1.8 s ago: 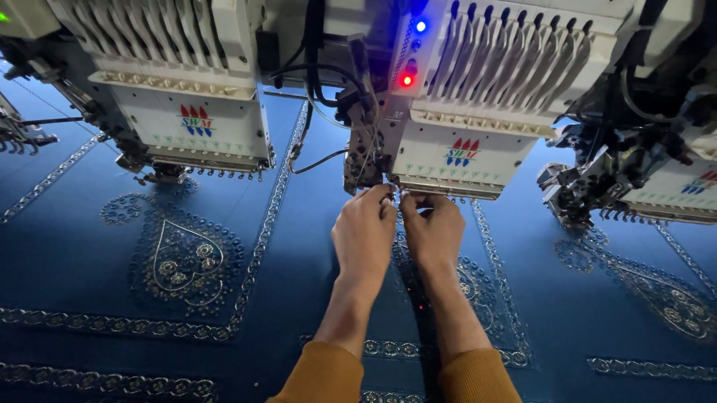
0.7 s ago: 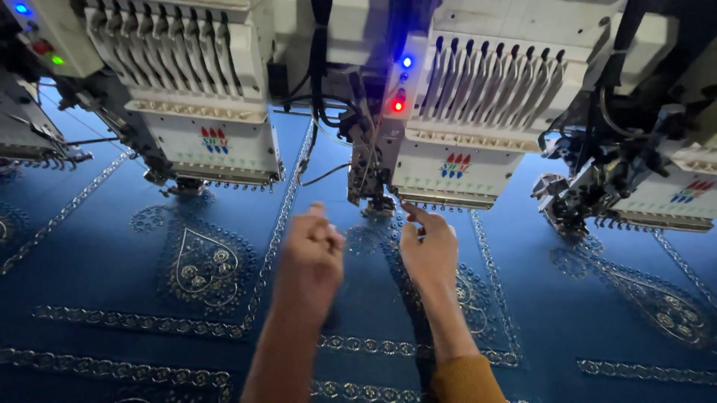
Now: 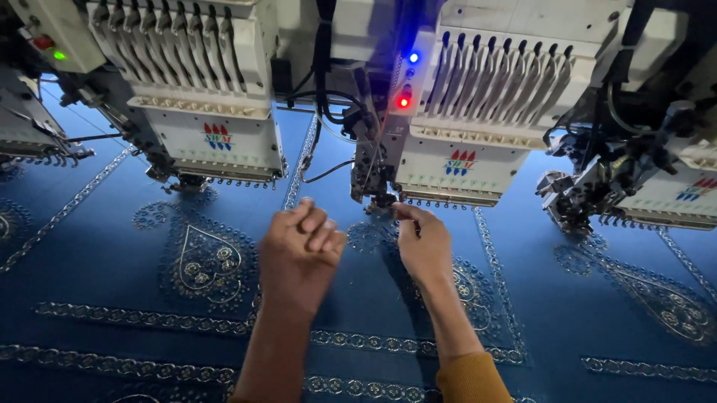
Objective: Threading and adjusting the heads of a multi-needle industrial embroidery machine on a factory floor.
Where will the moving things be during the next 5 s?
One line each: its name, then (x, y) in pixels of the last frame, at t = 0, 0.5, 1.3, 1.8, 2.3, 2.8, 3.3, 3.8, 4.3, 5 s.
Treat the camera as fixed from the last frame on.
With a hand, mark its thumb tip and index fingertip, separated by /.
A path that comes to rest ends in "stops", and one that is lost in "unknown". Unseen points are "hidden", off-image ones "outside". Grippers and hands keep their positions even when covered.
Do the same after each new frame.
thin embroidery needle thread: (353, 205) (368, 210) (400, 228) (411, 235) (394, 237) (400, 225) (398, 240) (403, 232) (400, 190) hidden
left hand: (303, 207)/(303, 208) (337, 219)/(338, 216) (392, 258)/(392, 254) (399, 233)/(409, 240) (378, 221)/(399, 218) (411, 251)/(416, 267) (387, 212)/(399, 240) (422, 299)/(448, 301) (367, 246)/(381, 246) (332, 251)/(341, 254)
right hand: (407, 226)/(393, 208) (414, 223)/(403, 206) (400, 219)/(411, 240) (417, 225)/(420, 239) (407, 252)/(397, 257) (400, 213)/(400, 230) (411, 257)/(399, 266) (410, 222)/(406, 241) (425, 189)/(412, 181) (464, 278)/(438, 261)

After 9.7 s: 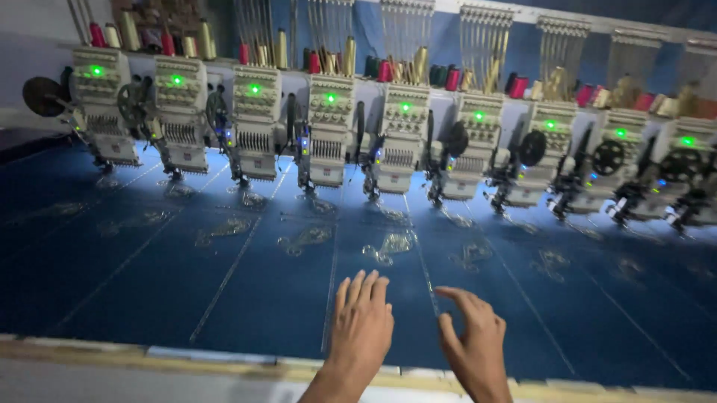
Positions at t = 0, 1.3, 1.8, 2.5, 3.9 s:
short loose thread scrap: hidden (216, 242) (216, 242) (207, 243) (240, 220)
left hand: (388, 306)/(387, 282) (306, 258)/(302, 263) (251, 245)/(251, 250) (202, 252)/(200, 254) (239, 223)/(238, 225)
right hand: (443, 314)/(432, 294) (322, 265)/(318, 262) (291, 241)/(297, 234) (228, 240)/(234, 234) (246, 229)/(250, 220)

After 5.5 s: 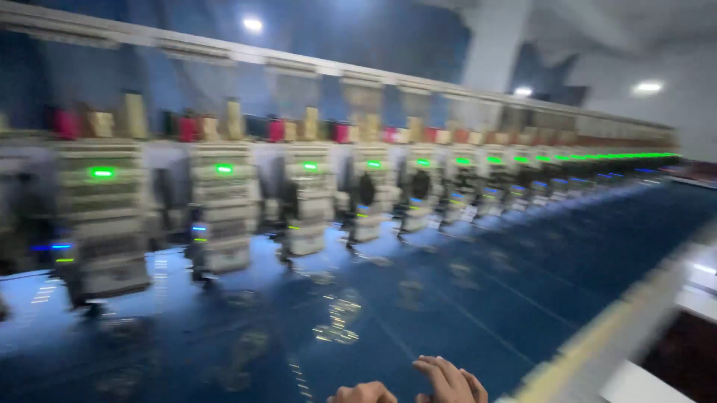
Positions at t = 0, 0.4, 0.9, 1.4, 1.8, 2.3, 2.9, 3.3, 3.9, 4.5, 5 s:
right hand: (423, 391)/(410, 369) outside unknown

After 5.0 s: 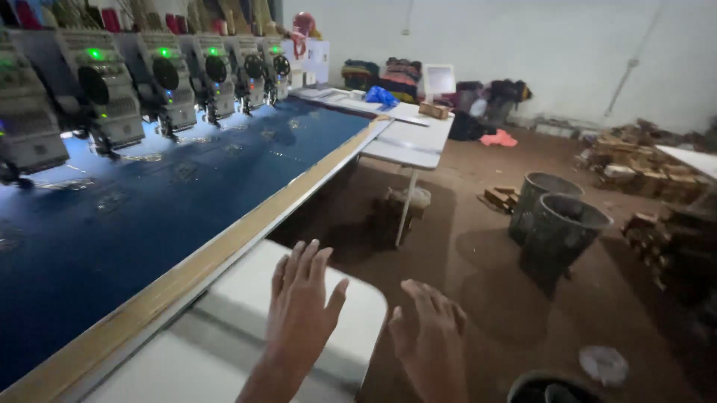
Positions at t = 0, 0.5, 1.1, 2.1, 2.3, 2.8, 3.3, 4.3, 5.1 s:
left hand: (342, 287)/(328, 257) (311, 294)/(289, 266) (273, 285)/(250, 264) (217, 331)/(198, 324) (178, 305)/(166, 304) (15, 245)/outside (8, 238)/outside (4, 237)/(16, 235) outside
right hand: (396, 318)/(402, 290) (365, 308)/(365, 280) (317, 292)/(316, 267) (249, 326)/(242, 309) (208, 305)/(204, 286) (24, 224)/(26, 218) (19, 228)/(18, 232) (3, 221)/(8, 223) (21, 226)/(21, 229)

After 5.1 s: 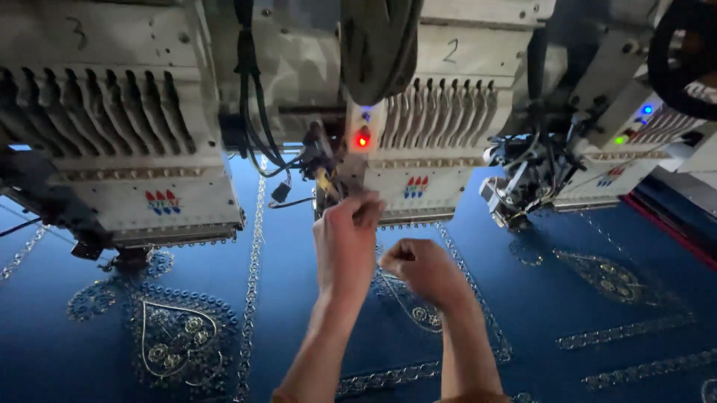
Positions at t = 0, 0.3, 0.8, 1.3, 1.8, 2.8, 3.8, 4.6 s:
thin embroidery needle thread: (379, 237) (378, 236) (381, 229) (372, 224) (383, 218) (369, 221) (366, 240) (366, 242)
left hand: (376, 211)/(383, 220) (375, 249)/(385, 249) (375, 226)/(378, 236) (363, 225)/(374, 237) (366, 233)/(373, 236) (366, 228)/(370, 233) (360, 242)/(360, 237) (359, 246)/(363, 236)
right hand: (385, 267)/(382, 265) (393, 275)/(385, 222) (398, 236)/(387, 230) (391, 217)/(384, 211) (397, 209)/(398, 204) (378, 216)/(379, 215) (373, 245)/(375, 245) (372, 243)/(375, 247)

